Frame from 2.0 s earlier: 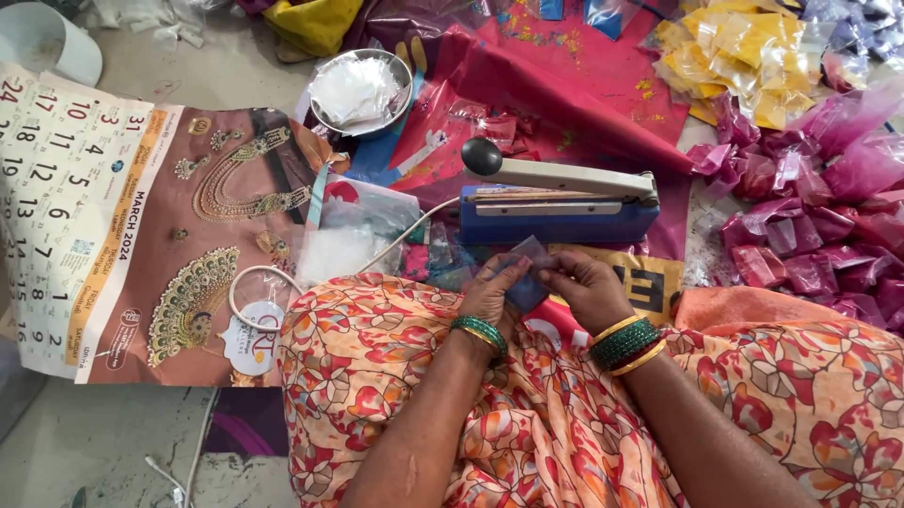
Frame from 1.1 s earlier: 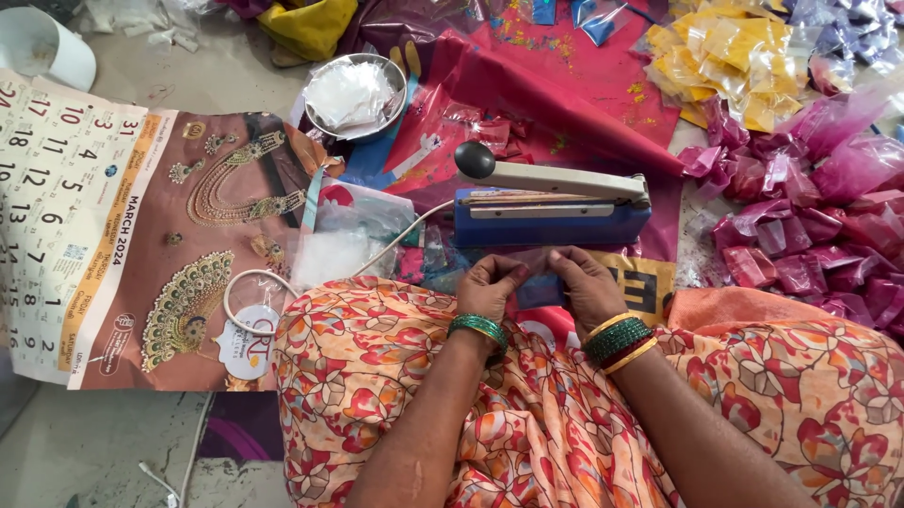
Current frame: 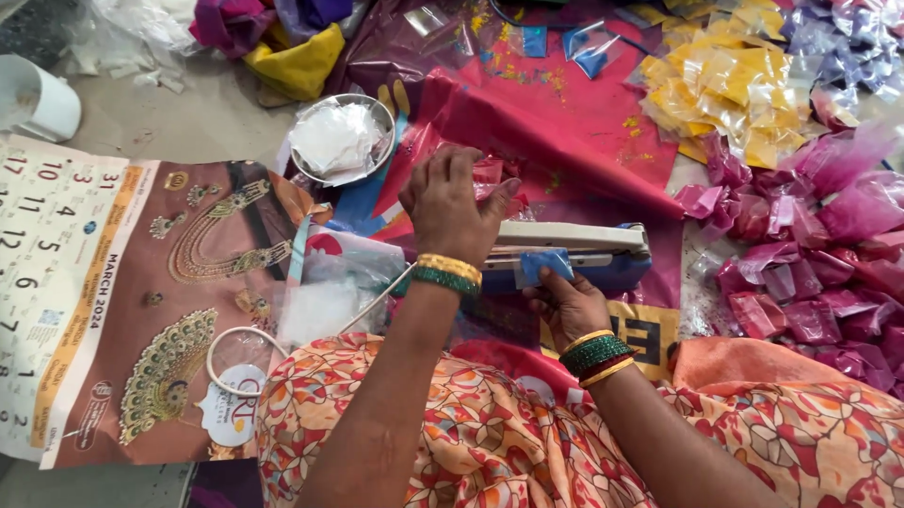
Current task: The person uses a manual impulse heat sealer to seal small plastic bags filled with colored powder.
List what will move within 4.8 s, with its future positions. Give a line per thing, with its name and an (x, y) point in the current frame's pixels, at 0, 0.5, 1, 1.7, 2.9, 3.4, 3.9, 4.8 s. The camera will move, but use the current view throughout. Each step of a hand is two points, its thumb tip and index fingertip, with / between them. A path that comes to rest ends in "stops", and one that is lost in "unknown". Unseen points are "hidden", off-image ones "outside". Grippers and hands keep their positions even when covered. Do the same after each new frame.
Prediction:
blue heat sealer with grey lever: (548, 244) (554, 243) (558, 240) (556, 234) (545, 266) stops
small clear bag of blue powder: (545, 265) (548, 266) (545, 267) (541, 263) (491, 308) (498, 322) (491, 321) (490, 309)
left hand: (512, 181)/(475, 152) (504, 184)/(454, 158) (488, 191)/(450, 161) (501, 193)/(461, 156) (479, 314)/(479, 311) (485, 318)/(483, 319) (469, 308)/(470, 309) (471, 308)/(470, 307)
right hand: (545, 271)/(544, 267) (550, 269)/(549, 267) (568, 265)/(557, 269) (576, 256)/(557, 262) (502, 324)/(496, 309) (506, 319)/(502, 308) (517, 308)/(516, 306) (513, 315)/(513, 301)

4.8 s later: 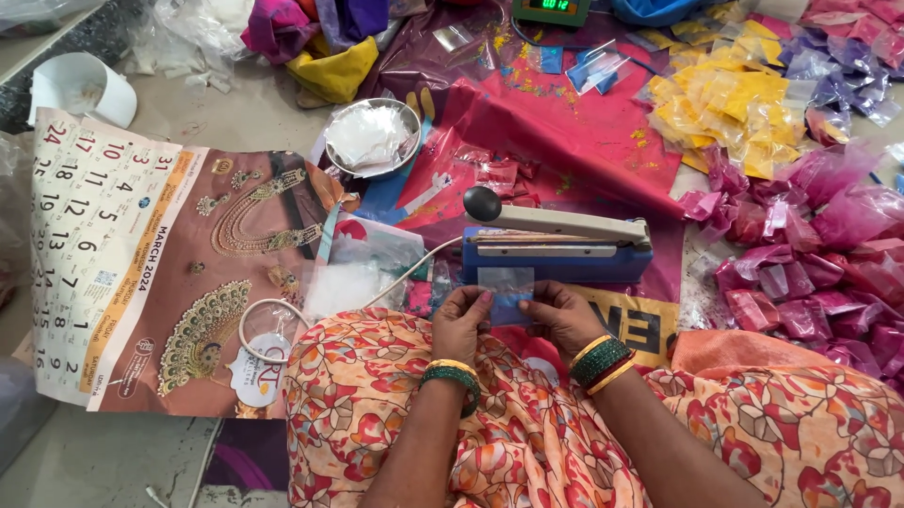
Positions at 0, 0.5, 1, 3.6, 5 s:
small clear bag of blue powder: (506, 296) (501, 288) (511, 314) hidden hidden
bunch of blue powder bags: (597, 69) (597, 69) (597, 69) (743, 127) (546, 303)
left hand: (488, 294)/(487, 295) (502, 306)/(497, 301) (510, 316)/(504, 317) unknown
right hand: (527, 302)/(526, 291) (522, 307)/(522, 301) (522, 307)/(520, 301) (778, 106)/(775, 101) (577, 294)/(566, 272)

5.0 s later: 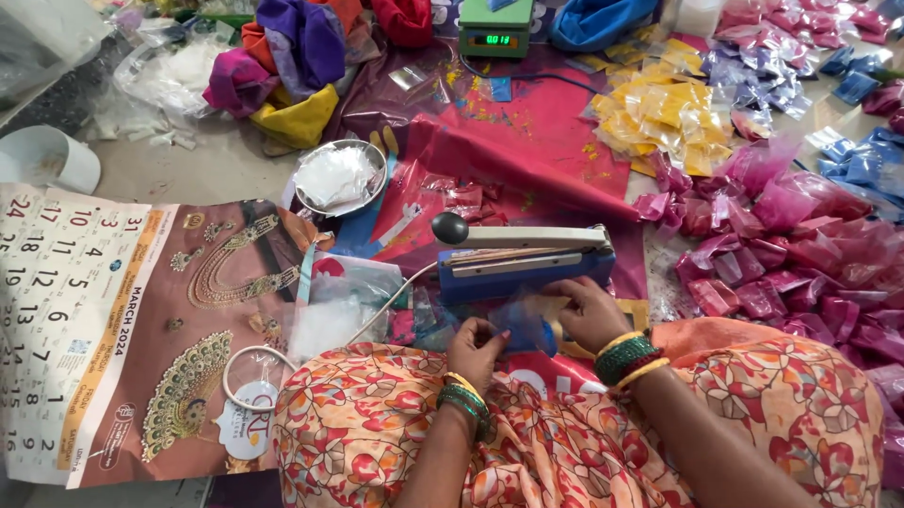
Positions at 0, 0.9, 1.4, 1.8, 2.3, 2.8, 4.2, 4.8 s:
left hand: (509, 333)/(499, 336) (507, 321)/(501, 322) (492, 309)/(481, 320) (493, 309)/(491, 314) (487, 313)/(481, 315) (486, 302)/(487, 305) (494, 309)/(489, 310) (502, 311)/(500, 311)
right hand: (559, 314)/(545, 294) (519, 328)/(516, 319) (521, 321)/(519, 318) (523, 316)/(522, 313) (515, 325)/(511, 314) (528, 303)/(531, 303) (524, 309)/(523, 304) (530, 297)/(527, 298)

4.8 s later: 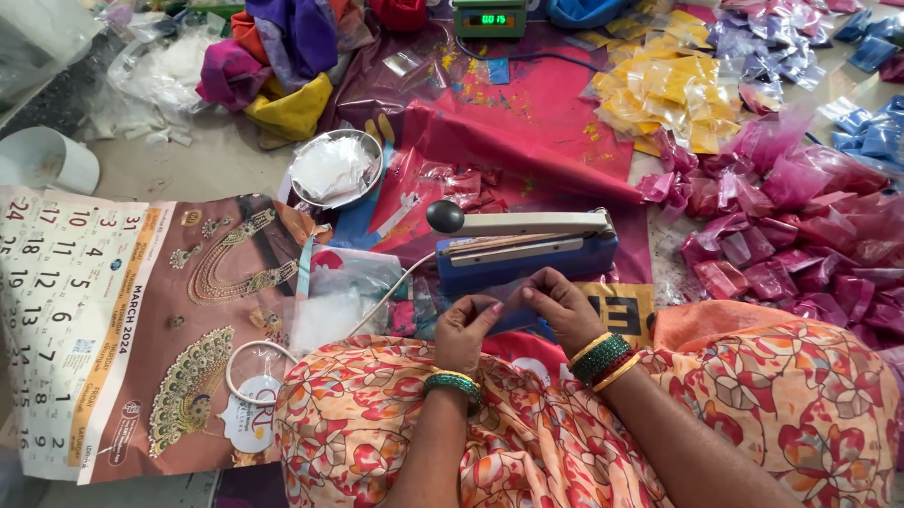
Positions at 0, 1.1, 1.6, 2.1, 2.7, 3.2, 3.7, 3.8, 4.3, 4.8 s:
small clear bag of blue powder: (510, 305) (505, 307) (490, 331) (494, 319) (484, 307) (496, 273) (502, 268) (505, 268) (509, 267) (512, 269)
left hand: (499, 306)/(497, 306) (486, 317)/(483, 313) (480, 333)/(478, 328) (483, 312)/(477, 315) (463, 294)/(462, 298) (426, 261)/(409, 253) (464, 179)/(436, 166) (470, 187)/(435, 172) (466, 198)/(426, 181) (451, 218)/(428, 193)
right hand: (528, 290)/(524, 291) (516, 320)/(514, 315) (508, 341)/(508, 329) (514, 323)/(511, 307) (503, 322)/(501, 313) (514, 284)/(513, 281) (518, 269)/(514, 270) (519, 268)/(516, 269) (524, 263)/(520, 265) (528, 263)/(524, 264)

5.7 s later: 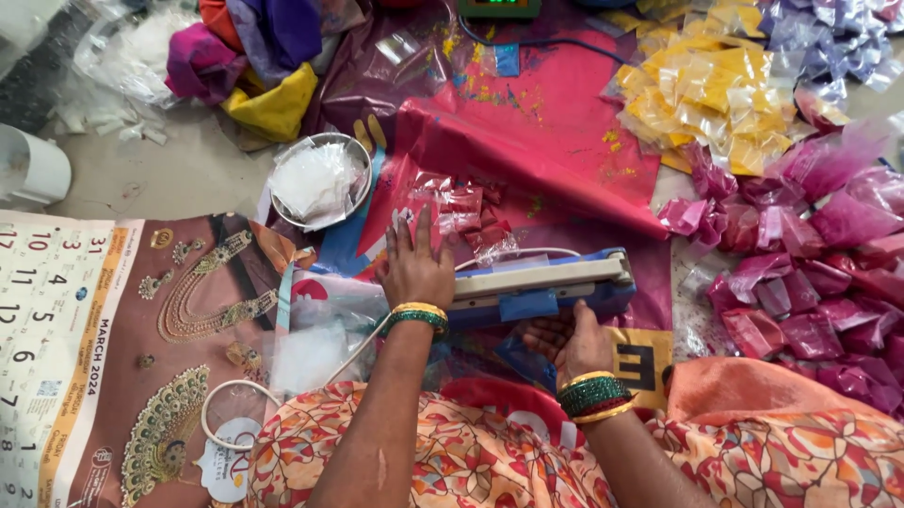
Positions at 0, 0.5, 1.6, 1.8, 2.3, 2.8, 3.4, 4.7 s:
small clear bag of blue powder: (528, 303) (526, 305) (481, 361) (490, 367) (479, 359) (474, 349) (492, 360) (504, 350)
left hand: (450, 237)/(421, 205) (430, 228)/(387, 198) (469, 366)/(470, 364) (479, 370)/(478, 371) (457, 357)/(460, 361) (469, 366)/(465, 357) (473, 363)/(478, 365) (478, 359)/(488, 363)
right hand: (582, 300)/(551, 304) (549, 301)/(544, 308) (497, 372)/(494, 356) (500, 364)/(499, 353) (507, 351)/(506, 344) (502, 362)/(501, 345) (511, 360)/(513, 344) (533, 334)/(541, 328)

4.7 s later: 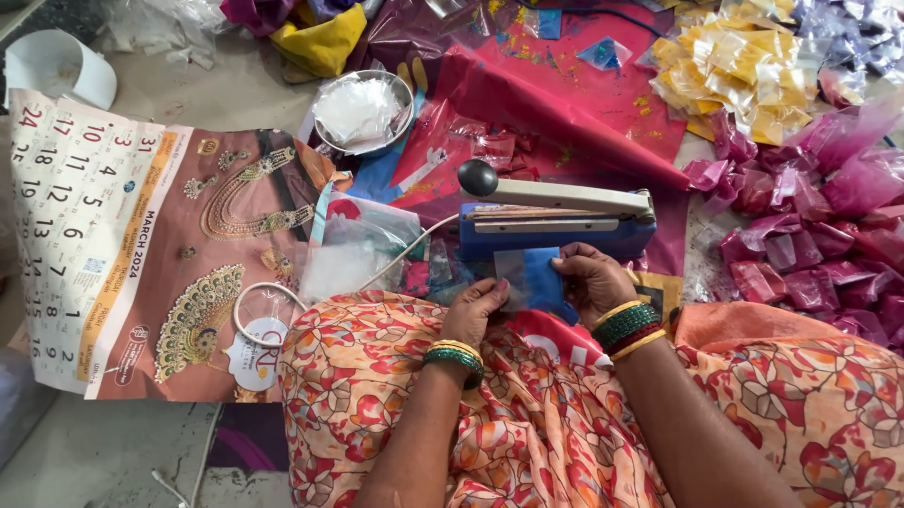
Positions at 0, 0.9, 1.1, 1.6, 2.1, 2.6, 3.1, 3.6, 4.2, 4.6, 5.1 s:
small clear bag of blue powder: (528, 278) (518, 273) (513, 277) (515, 266) (513, 265) (514, 281) (512, 266) (549, 275) (516, 281) (521, 292) (712, 207)
left hand: (504, 284)/(512, 291) (508, 290)/(514, 291) (507, 288)/(511, 294) (491, 282)/(494, 282) (489, 279)/(490, 279) (506, 286)/(506, 296) (489, 277)/(493, 285) (440, 264)/(484, 263) (451, 262)/(482, 260) (508, 295)/(502, 275) (498, 285)/(485, 273)
right hand: (559, 262)/(566, 258) (539, 278)/(543, 276) (538, 276)/(542, 273) (543, 270)/(544, 269) (541, 270)/(544, 266) (533, 289)/(533, 284) (534, 275)/(538, 275) (565, 274)/(561, 264) (539, 287)/(543, 284) (537, 292)/(534, 279) (750, 209)/(749, 213)

